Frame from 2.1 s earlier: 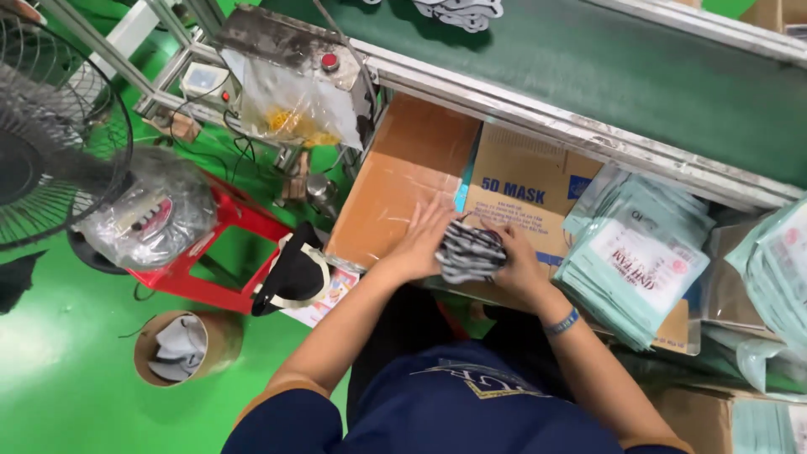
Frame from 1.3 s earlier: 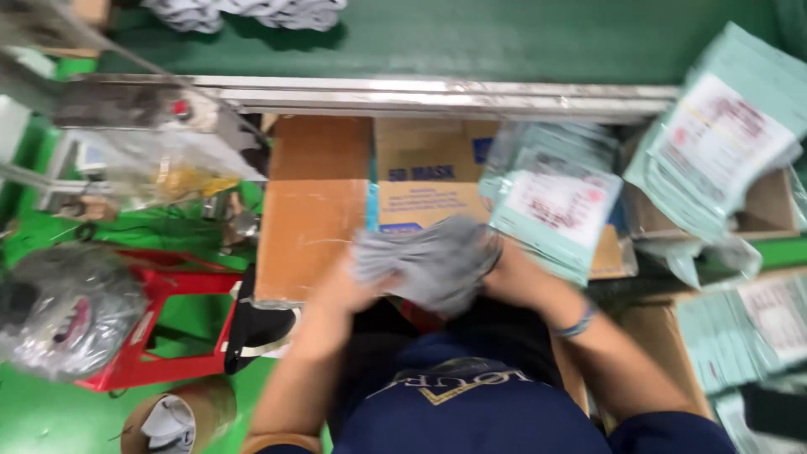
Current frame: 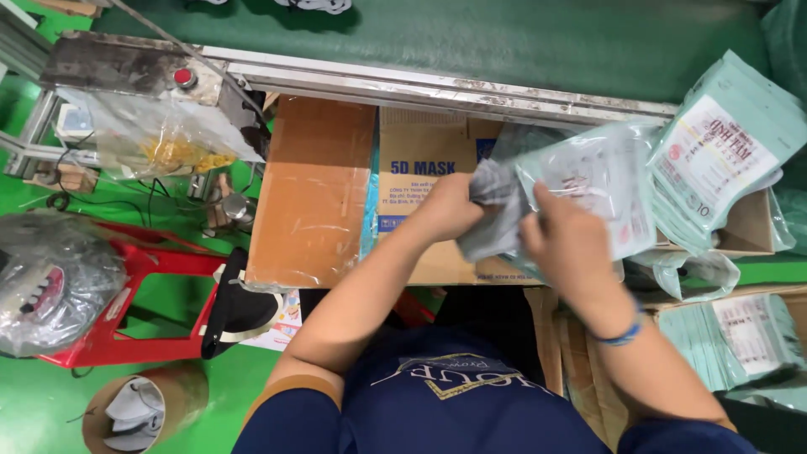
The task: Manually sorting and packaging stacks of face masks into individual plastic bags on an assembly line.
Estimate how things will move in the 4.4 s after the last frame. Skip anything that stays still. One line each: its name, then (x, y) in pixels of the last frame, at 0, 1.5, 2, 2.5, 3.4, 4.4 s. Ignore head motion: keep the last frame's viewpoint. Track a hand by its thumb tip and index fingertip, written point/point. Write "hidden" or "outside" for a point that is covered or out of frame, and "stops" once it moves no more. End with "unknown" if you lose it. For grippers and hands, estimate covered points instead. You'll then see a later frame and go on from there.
stack of grey face masks: (494, 212) (486, 312) hidden hidden hidden hidden
mint green plastic mask bag: (586, 195) (487, 305) hidden hidden hidden hidden
stack of grey face masks: (315, 5) (315, 5) (315, 5) outside (424, 208) (414, 237)
left hand: (498, 213)/(496, 201) (459, 289)/(453, 281) (401, 98)/(392, 78) outside (428, 245)/(424, 183) (427, 255)/(400, 204)
right hand: (526, 221)/(535, 184) (514, 279)/(505, 271) unknown

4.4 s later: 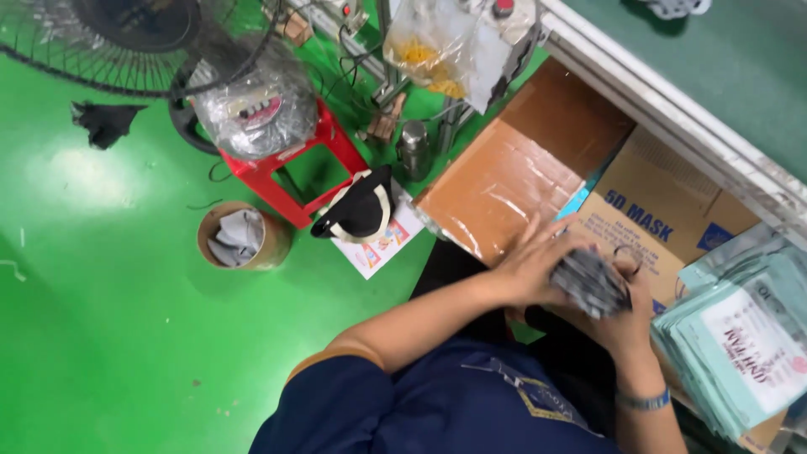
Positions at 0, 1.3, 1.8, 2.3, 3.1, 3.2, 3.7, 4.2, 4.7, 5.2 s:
stack of grey face masks: (590, 282) (649, 401) (713, 390) (703, 324) (703, 401) (727, 397) (728, 438) outside hidden hidden
mint green plastic mask bag: (750, 351) (718, 332) (754, 350) (765, 344) (671, 390) (684, 384) (677, 417) (687, 423) hidden hidden
stack of grey face masks: (677, 6) (677, 6) (677, 6) (677, 6) (677, 6) (677, 6) (677, 6) (677, 6) (677, 6) outside
left hand: (572, 300)/(585, 241) (600, 369)/(622, 362) (656, 357)/(669, 353) (682, 319)/(691, 309) (645, 403)/(653, 388) (671, 382)/(690, 356) (649, 381)/(649, 372) (662, 364)/(663, 357) (650, 259)/(666, 239) (625, 16)/outside
right hand: (586, 281)/(602, 257) (683, 364)/(697, 361) (754, 372)/(742, 352) (693, 351)/(745, 325) (678, 404)/(674, 380) (693, 397)/(690, 381) (724, 442)/(718, 421) (750, 438)/(744, 409) outside (781, 393)/(765, 387)

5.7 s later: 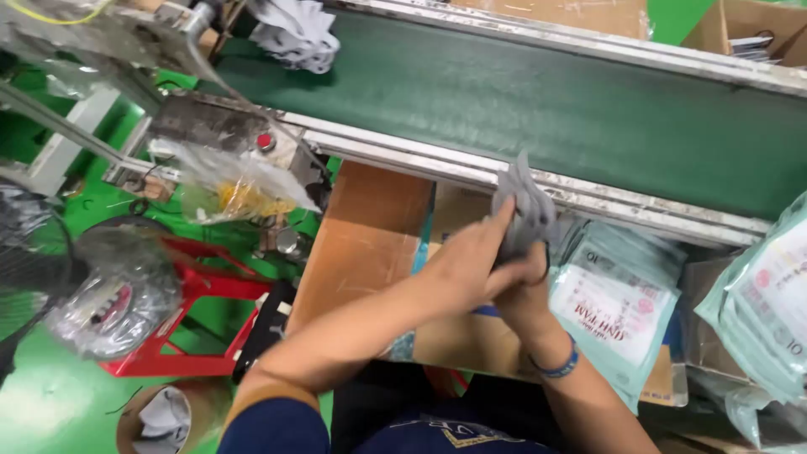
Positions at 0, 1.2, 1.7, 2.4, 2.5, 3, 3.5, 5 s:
stack of grey face masks: (527, 214) (440, 328) (440, 399) (556, 422) (560, 419) (565, 321) (548, 382) (477, 259)
mint green plastic mask bag: (612, 315) (612, 315) (612, 315) (608, 333) (610, 336) (637, 337) (541, 375) (469, 251)
stack of grey face masks: (295, 34) hidden hidden hidden hidden hidden hidden (403, 80)
left hand: (510, 259)/(498, 191) (433, 329)/(434, 297) (423, 392)/(454, 365) (538, 402)/(551, 388) (538, 393)/(559, 375) (546, 342)/(553, 329) (531, 375)/(548, 368) (420, 73)/(424, 65)
right hand: (487, 258)/(504, 227) (446, 351)/(449, 319) (538, 377)/(524, 354) (597, 342)/(597, 326) (608, 340)/(595, 329) (556, 356)/(573, 314) (522, 418)/(521, 383) (570, 299)/(564, 288)

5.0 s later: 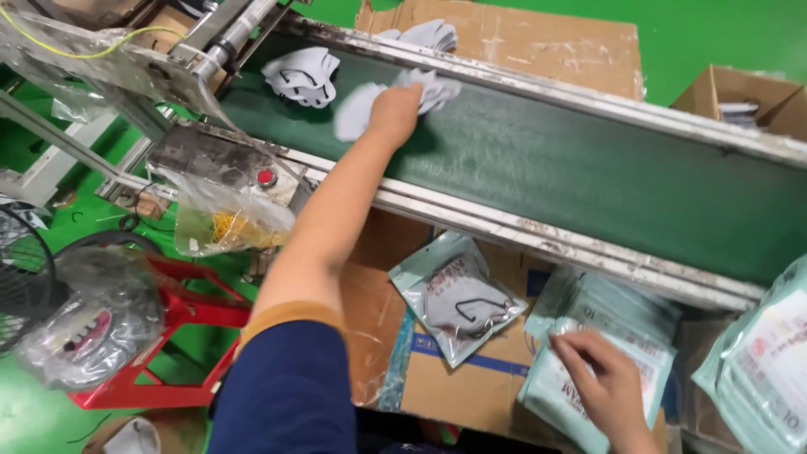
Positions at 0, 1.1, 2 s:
stack of grey face masks: (397, 103) (398, 375) outside
left hand: (415, 99)/(419, 92) (383, 364)/(386, 333) (478, 449)/(505, 425)
right hand: (562, 348)/(556, 336) (408, 409)/(416, 332) (592, 448)/(594, 432)

